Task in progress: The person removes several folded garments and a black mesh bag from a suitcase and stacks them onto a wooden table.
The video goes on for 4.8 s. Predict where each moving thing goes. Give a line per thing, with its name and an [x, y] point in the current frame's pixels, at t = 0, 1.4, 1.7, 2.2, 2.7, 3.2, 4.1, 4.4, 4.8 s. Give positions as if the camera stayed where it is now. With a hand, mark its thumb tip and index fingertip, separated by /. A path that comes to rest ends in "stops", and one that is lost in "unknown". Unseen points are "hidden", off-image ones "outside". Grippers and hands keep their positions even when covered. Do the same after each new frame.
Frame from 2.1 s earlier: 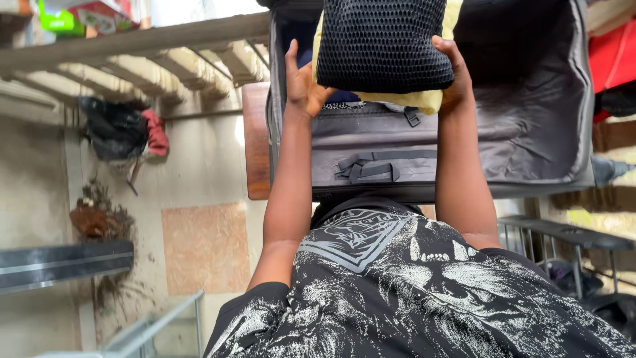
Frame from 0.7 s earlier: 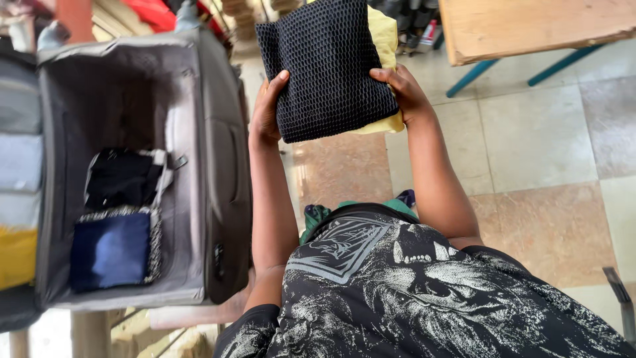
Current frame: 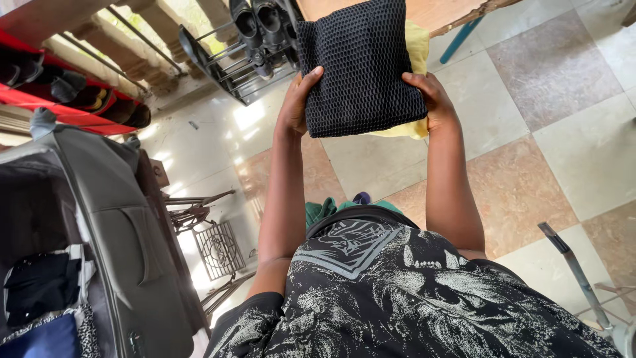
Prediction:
folded black mesh and yellow cloth bundle: [360, 72] outside outside outside outside outside stops
left hand: [318, 69]/[327, 65] outside outside outside outside outside outside outside [229, 29]/[217, 36]
right hand: [408, 76]/[393, 68] outside outside outside outside outside outside outside [227, 20]/[219, 23]

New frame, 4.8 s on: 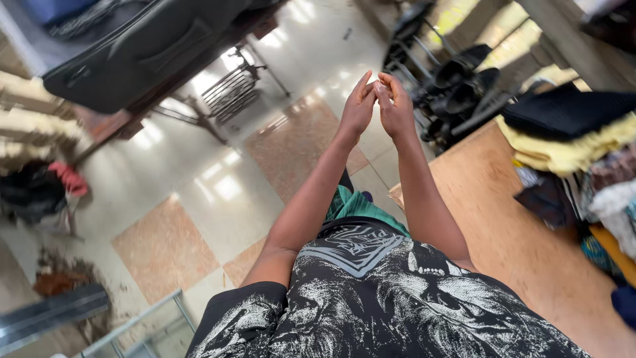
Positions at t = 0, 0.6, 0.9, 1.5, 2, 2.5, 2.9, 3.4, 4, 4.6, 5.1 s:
folded navy and leopard-print cloth bundle: hidden hidden hidden hidden [98, 5] [98, 5] [98, 5] outside outside outside outside
left hand: [376, 86]/[372, 71] [220, 65]/[222, 54] [151, 59]/[153, 50] [72, 60]/[69, 48] [41, 6]/outside [51, 7]/[68, 19] [48, 3]/[65, 20] [30, 0]/[51, 12] outside/[43, 6] outside outside
right hand: [378, 84]/[379, 73] [210, 63]/[210, 58] [136, 56]/[137, 55] [57, 48]/[55, 48] outside outside outside outside outside outside outside

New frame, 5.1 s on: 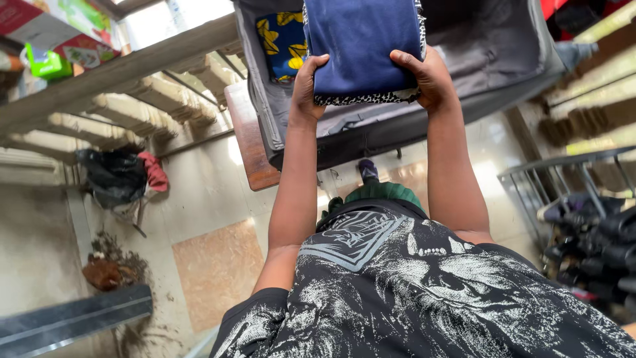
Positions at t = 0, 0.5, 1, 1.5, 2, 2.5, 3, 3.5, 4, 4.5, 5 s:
folded navy and leopard-print cloth bundle: [363, 48] [444, 136] [584, 258] outside outside outside outside outside outside outside outside
left hand: [322, 57]/[331, 56] [401, 136]/[412, 134] [546, 234]/[552, 235] outside outside outside outside outside outside outside outside
right hand: [395, 55]/[392, 44] [475, 176]/[475, 160] [627, 335]/[621, 311] outside outside outside outside outside outside outside outside

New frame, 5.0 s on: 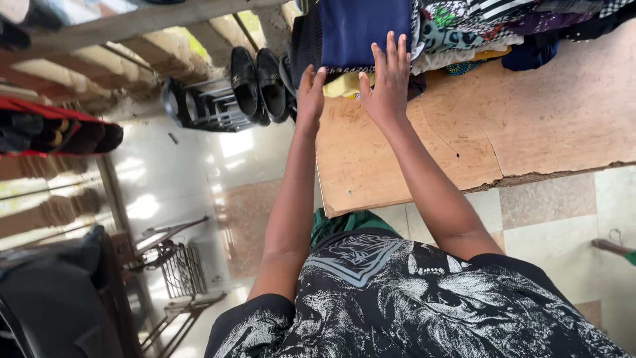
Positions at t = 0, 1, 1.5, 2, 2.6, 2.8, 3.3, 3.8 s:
left hand: [322, 70]/[311, 66] [210, 341]/[201, 325] outside outside outside outside outside outside
right hand: [365, 74]/[374, 47] [223, 351]/[206, 345] outside outside outside outside outside outside

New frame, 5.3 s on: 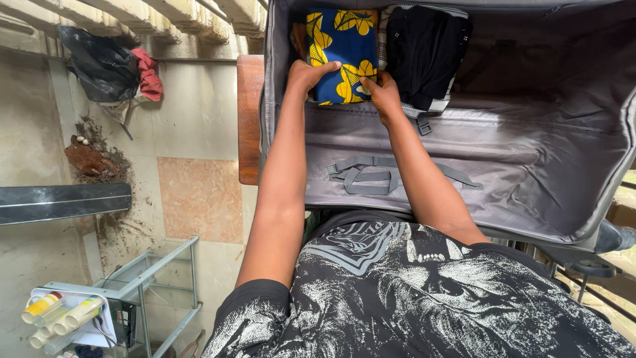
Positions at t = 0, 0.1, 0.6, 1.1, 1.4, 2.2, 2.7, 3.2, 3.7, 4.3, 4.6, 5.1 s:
folded blue and yellow floral cloth bundle: [342, 55] [341, 57] [351, 67] [386, 144] [403, 225] outside outside outside outside outside outside outside
left hand: [336, 66]/[321, 68] [337, 69]/[325, 68] [324, 84]/[336, 72] [346, 190]/[360, 163] [360, 270]/[378, 236] outside outside outside outside outside outside outside
right hand: [362, 78]/[366, 71] [363, 75]/[367, 69] [416, 71]/[376, 68] [426, 186]/[412, 157] [421, 294]/[427, 262] outside outside outside outside outside outside outside

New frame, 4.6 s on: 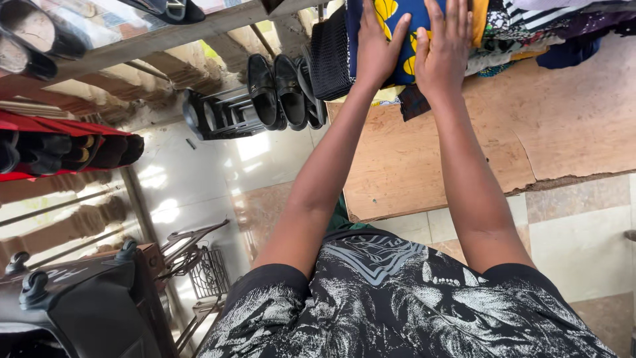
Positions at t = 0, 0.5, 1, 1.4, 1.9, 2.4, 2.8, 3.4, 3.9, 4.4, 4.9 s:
folded blue and yellow floral cloth bundle: [417, 35] [413, 20] [413, 20] [413, 20] hidden hidden hidden hidden hidden hidden hidden
left hand: [408, 18]/outside [381, 41]/[348, 29] [327, 126]/[312, 111] [228, 266]/[214, 255] [161, 355]/[160, 339] outside outside outside outside outside outside
right hand: [422, 29]/outside [416, 33]/outside [341, 127]/[342, 111] [233, 300]/[227, 295] outside outside outside outside outside/[33, 342] outside outside

